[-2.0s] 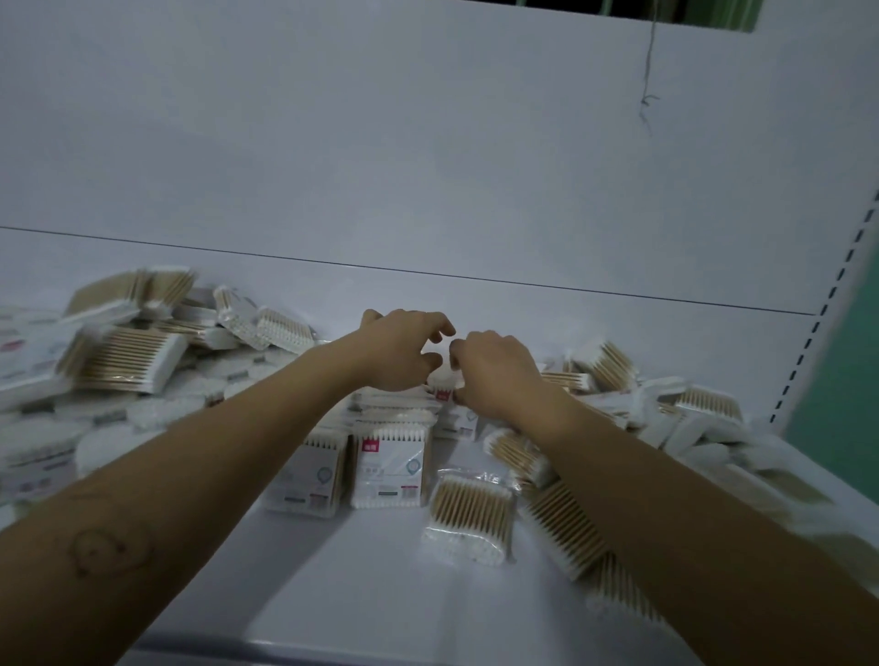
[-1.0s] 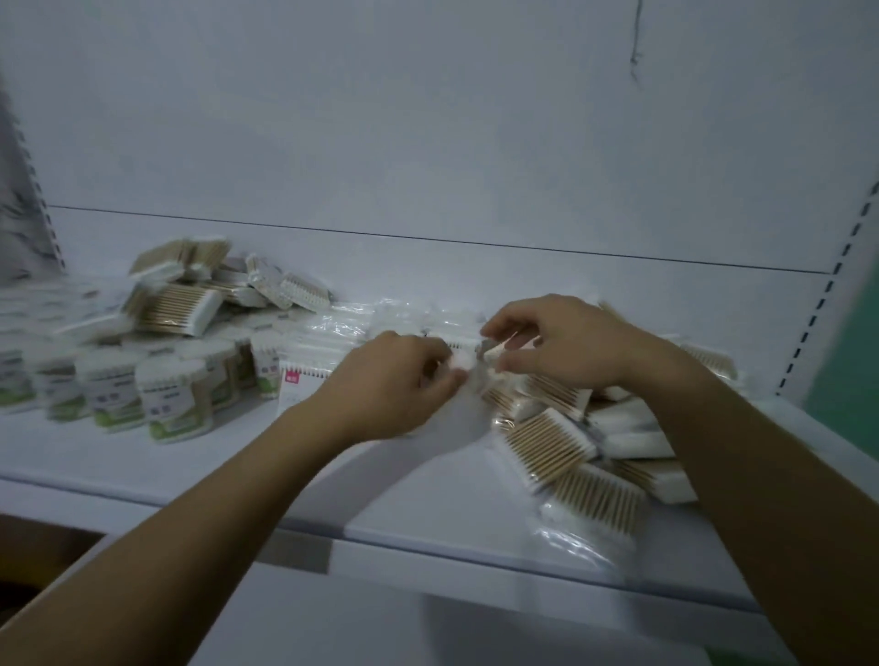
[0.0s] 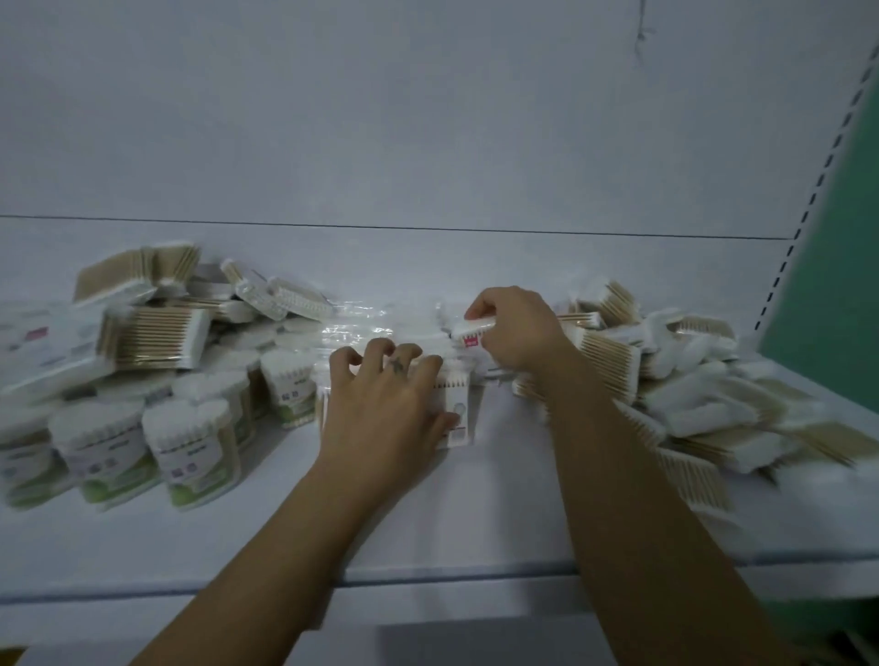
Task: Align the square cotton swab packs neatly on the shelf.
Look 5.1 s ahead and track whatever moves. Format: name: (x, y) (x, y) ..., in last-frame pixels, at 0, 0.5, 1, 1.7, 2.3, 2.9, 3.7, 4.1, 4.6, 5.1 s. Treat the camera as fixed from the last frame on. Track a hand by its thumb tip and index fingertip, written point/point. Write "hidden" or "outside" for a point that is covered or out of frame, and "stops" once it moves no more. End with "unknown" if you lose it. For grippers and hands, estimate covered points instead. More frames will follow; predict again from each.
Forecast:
square cotton swab pack: (475, 343) (486, 368) (483, 370) (498, 371) (516, 372) (516, 372) (516, 372) hidden hidden hidden
square cotton swab pack: (606, 364) (606, 364) (606, 364) (600, 369) (580, 361) (538, 279) (481, 336) (477, 355) (468, 363) (467, 375)
left hand: (445, 421)/(421, 377) (409, 429)/(419, 382) (436, 428)/(423, 379) (517, 389)/(498, 352) (601, 384)/(580, 319) (561, 301)/(531, 241) (485, 351)/(467, 314) (476, 380)/(471, 342) (474, 383)/(468, 341) (493, 343)/(499, 311)
right hand: (493, 337)/(465, 319) (476, 354)/(475, 330) (484, 351)/(470, 330) (580, 368)/(557, 318) (601, 402)/(575, 335) (581, 271)/(567, 274) (516, 333)/(518, 313) (506, 346)/(507, 325) (493, 351)/(489, 322) (536, 374)/(538, 341)

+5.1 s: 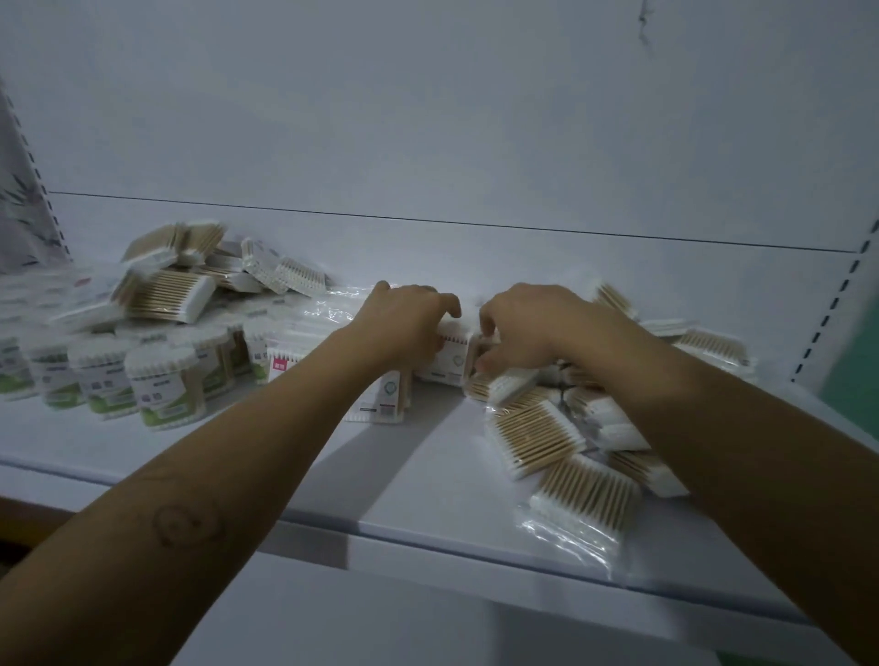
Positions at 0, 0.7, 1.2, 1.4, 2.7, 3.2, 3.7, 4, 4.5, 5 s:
square cotton swab pack: hidden (537, 337) (532, 345) (529, 341) (446, 253) (450, 363) (433, 379) (438, 374) (443, 378) (447, 382)
square cotton swab pack: (501, 387) (527, 386) (536, 381) stops
left hand: (442, 332)/(458, 303) (446, 339)/(453, 317) (436, 340)/(451, 328) (450, 346)/(459, 315) (443, 260)/(426, 246) (385, 360)/(384, 324) (377, 419)/(382, 359) (382, 415)/(384, 364) (467, 366)/(471, 331) (506, 293)/(496, 268)
right hand: (474, 366)/(492, 335) (561, 409)/(552, 383) (523, 370)/(525, 345) (521, 353)/(517, 325) (470, 254)/(476, 242) (422, 333)/(430, 316) (436, 374)/(439, 314) (460, 382)/(449, 343) (512, 340)/(516, 310) (518, 304)/(513, 285)

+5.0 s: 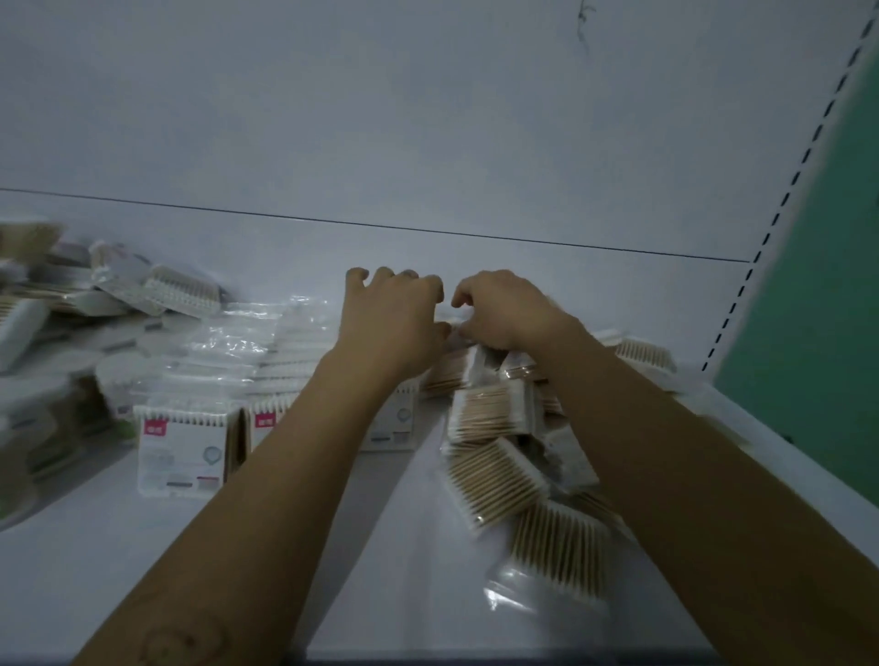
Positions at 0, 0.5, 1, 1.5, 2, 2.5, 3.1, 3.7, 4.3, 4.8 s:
square cotton swab pack: (456, 321) (448, 332) (440, 271) (408, 360) (372, 432) (370, 432) (379, 431) stops
square cotton swab pack: hidden hidden hidden hidden hidden hidden hidden hidden (440, 332) (482, 336)
left hand: (451, 313)/(437, 284) (438, 326)/(423, 309) (460, 279)/(407, 207) (356, 349)/(342, 279) (286, 471)/(281, 412) (288, 492)/(281, 436) (303, 474)/(309, 427) (400, 380)/(398, 323) (444, 322)/(444, 299) (448, 316)/(449, 280)
right hand: (460, 321)/(453, 299) (459, 300)/(454, 300) (441, 230)/(444, 227) (404, 328)/(400, 299) (370, 408)/(381, 358) (380, 412)/(386, 372) (400, 392)/(392, 390) (473, 362)/(463, 310) (445, 388)/(459, 365) (465, 301)/(500, 318)

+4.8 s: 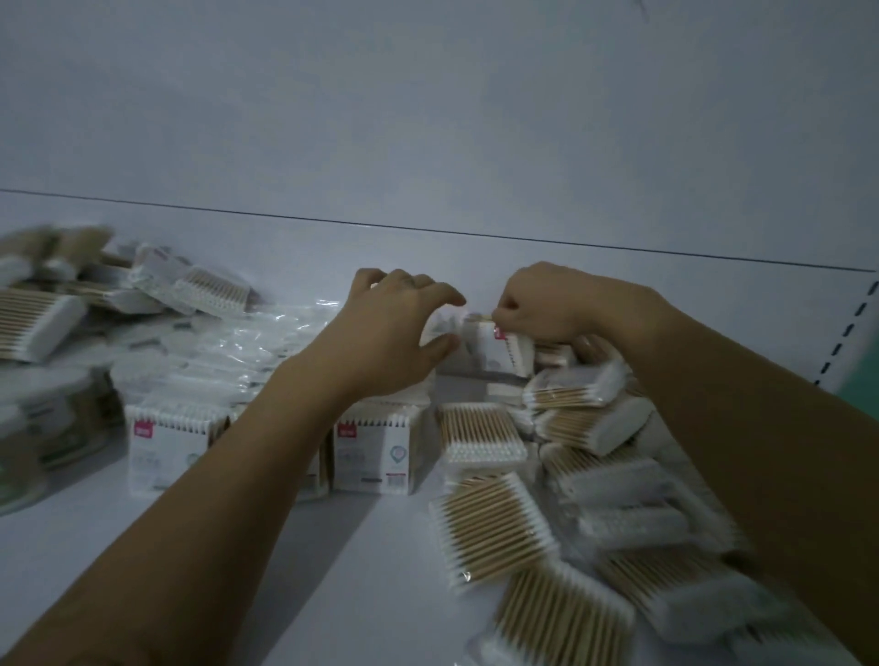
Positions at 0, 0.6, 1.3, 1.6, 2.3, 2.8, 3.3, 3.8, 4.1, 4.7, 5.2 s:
square cotton swab pack: (497, 350) (463, 263) (458, 355) (455, 354) (455, 370) (455, 370) (455, 370) hidden hidden hidden hidden
square cotton swab pack: (552, 356) (552, 356) (552, 356) (552, 356) (491, 326) (456, 292) (468, 335) (455, 366) (462, 372) (463, 367) (453, 370)
square cotton swab pack: (481, 433) (481, 433) (481, 433) (481, 433) (481, 433) (481, 433) (481, 433) (481, 433) (481, 433) (481, 433) (461, 431)
left hand: (461, 326)/(468, 285) (454, 277)/(426, 246) (414, 326)/(407, 350) (412, 329)/(379, 367) (467, 326)/(462, 262) (451, 283)/(436, 273) (428, 297)/(433, 288) (430, 327)/(438, 320) (428, 329)/(438, 322) (446, 328)/(453, 318) (457, 355)/(485, 351)
right hand: (489, 310)/(529, 330) (474, 256)/(478, 235) (464, 338)/(467, 327) (475, 331)/(460, 316) (505, 287)/(488, 292) (470, 269)/(452, 226) (468, 315)/(455, 292) (458, 340)/(451, 337) (457, 343)/(455, 340) (465, 341)/(454, 310) (459, 479)/(456, 411)

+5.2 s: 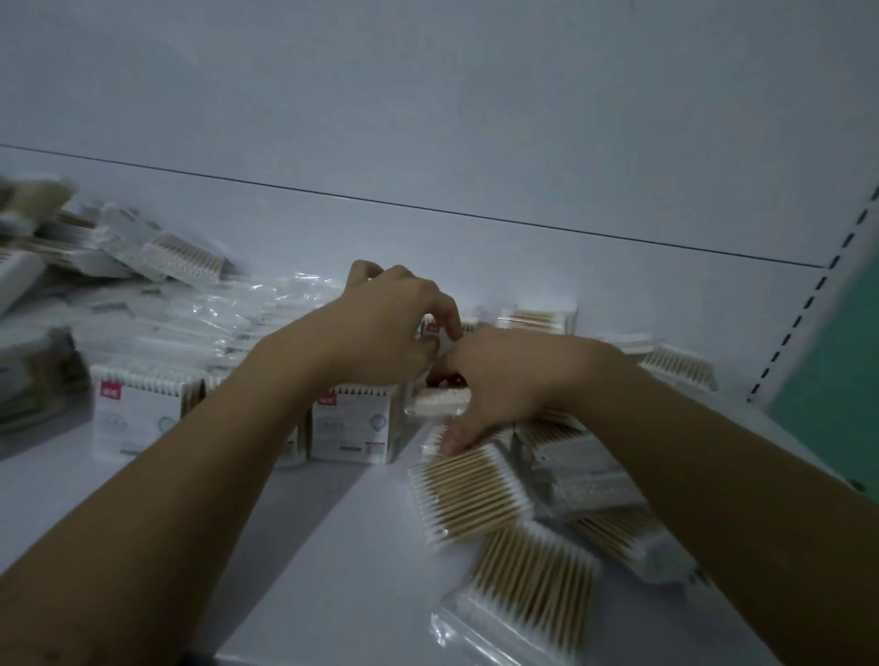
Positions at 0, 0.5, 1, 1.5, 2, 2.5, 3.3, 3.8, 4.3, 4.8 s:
square cotton swab pack: (442, 400) (461, 289) (454, 316) (442, 333) (451, 346) (445, 336) (430, 349) stops
square cotton swab pack: hidden hidden hidden hidden hidden (488, 389) (488, 389) (475, 390) (486, 341) (485, 310)
left hand: (439, 328)/(466, 326) (460, 300)/(442, 233) (440, 331)/(428, 298) (437, 350)/(428, 333) (430, 332)/(424, 336) (437, 333)/(423, 329) (446, 332)/(434, 315) (463, 337)/(460, 317) (482, 328)/(479, 280) (467, 286)/(460, 268)
right hand: (438, 449)/(435, 385) (470, 274)/(461, 262) (474, 295)/(465, 279) (451, 350)/(436, 328) (479, 336)/(464, 318) (462, 320)/(463, 310) (470, 348)/(463, 303) (483, 392)/(488, 361) (518, 298)/(510, 310) (515, 272)/(524, 237)

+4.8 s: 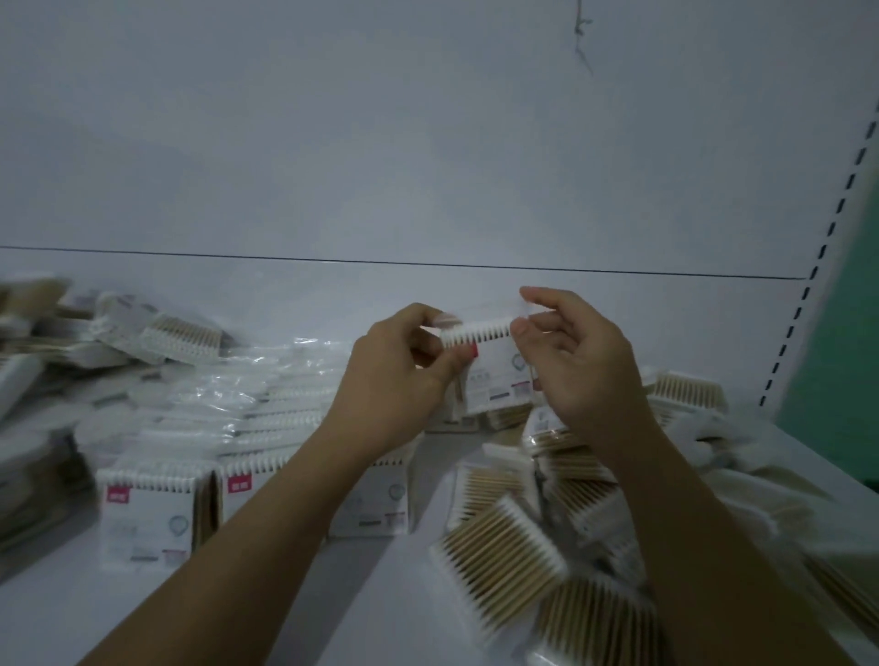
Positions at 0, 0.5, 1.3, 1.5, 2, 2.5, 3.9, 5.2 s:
square cotton swab pack: (492, 364) (475, 402) (470, 411) (465, 409) (470, 420) (457, 424) hidden hidden
square cotton swab pack: (505, 450) (505, 450) (503, 455) (493, 450) (518, 423) (510, 422) (488, 431) hidden
square cotton swab pack: (509, 385) (509, 385) (509, 385) (509, 385) (509, 385) hidden (521, 408) (525, 383)
left hand: (470, 341)/(461, 323) (439, 357)/(454, 317) (470, 396)/(465, 367) (459, 385)/(456, 356) (451, 376)/(456, 368) (444, 363)/(452, 366) (474, 397)/(449, 385) (533, 376)/(513, 328)
right hand: (516, 323)/(520, 287) (485, 376)/(481, 350) (503, 455)/(499, 422) (491, 463)/(495, 419) (525, 408)/(511, 400) (520, 371)/(495, 371) (511, 423)/(501, 393) (525, 324)/(528, 314)

